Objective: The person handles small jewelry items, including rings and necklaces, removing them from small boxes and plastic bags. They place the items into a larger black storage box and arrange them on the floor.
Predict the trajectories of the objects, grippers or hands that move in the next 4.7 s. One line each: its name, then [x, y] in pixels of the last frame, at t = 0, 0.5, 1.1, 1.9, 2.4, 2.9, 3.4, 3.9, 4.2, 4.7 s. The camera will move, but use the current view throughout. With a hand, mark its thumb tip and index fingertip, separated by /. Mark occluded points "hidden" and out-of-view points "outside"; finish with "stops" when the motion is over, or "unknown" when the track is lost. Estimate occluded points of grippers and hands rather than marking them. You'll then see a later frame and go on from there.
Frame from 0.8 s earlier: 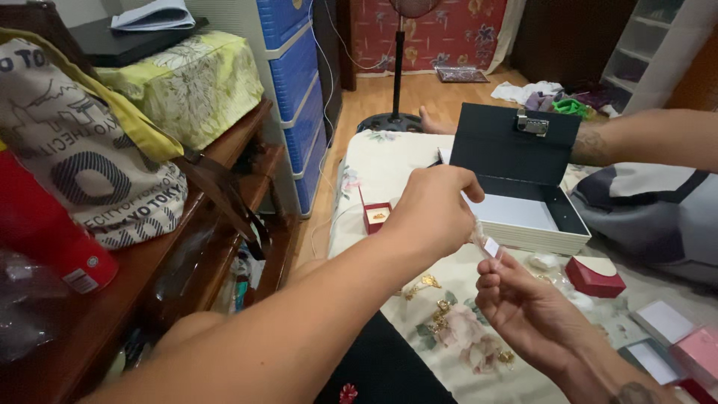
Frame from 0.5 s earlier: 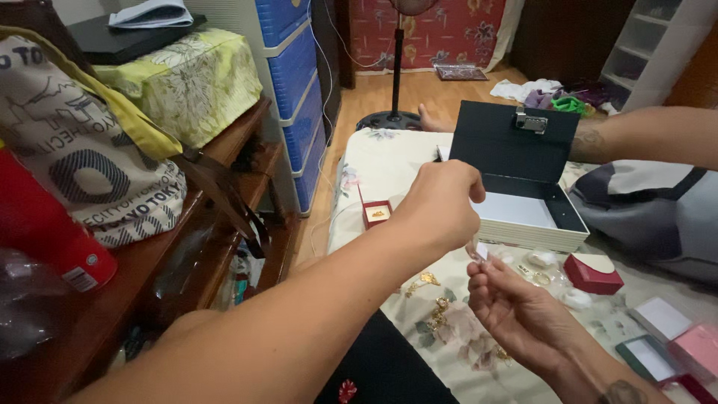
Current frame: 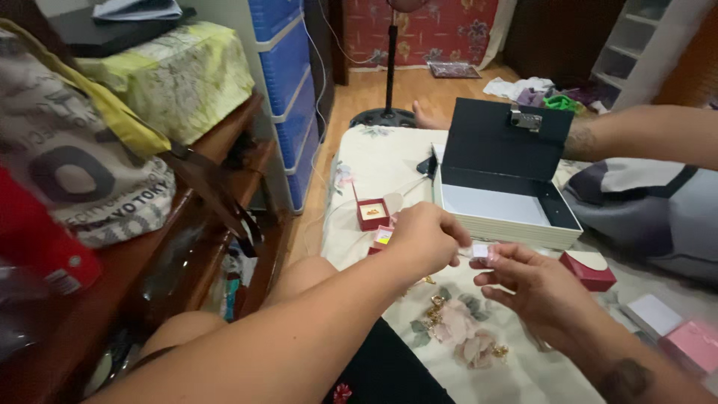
thin gold chain necklace: hidden hidden [524, 196] [542, 157] [550, 171] [566, 172] [531, 189] [530, 153] [507, 203] [437, 231]
small clear plastic bag with white label: [479, 254] [470, 262] [462, 278] [462, 278] [462, 278] [462, 278] [462, 278] [462, 278] [462, 278] hidden
left hand: [453, 245]/[467, 244] [451, 277]/[459, 260] [521, 197]/[522, 208] [526, 159]/[538, 177] [482, 107]/[553, 141] [432, 98]/[545, 127] [507, 202]/[514, 208] [525, 145]/[516, 154] [526, 166]/[511, 171] [434, 174]/[431, 179]
right hand: [496, 255]/[487, 255] [544, 224]/[533, 228] [563, 165]/[553, 168] [589, 136]/[565, 145] [579, 138]/[552, 141] [595, 153]/[584, 147] [584, 130]/[567, 135] [551, 141]/[536, 139] [535, 156]/[523, 152] [456, 259]/[446, 259]

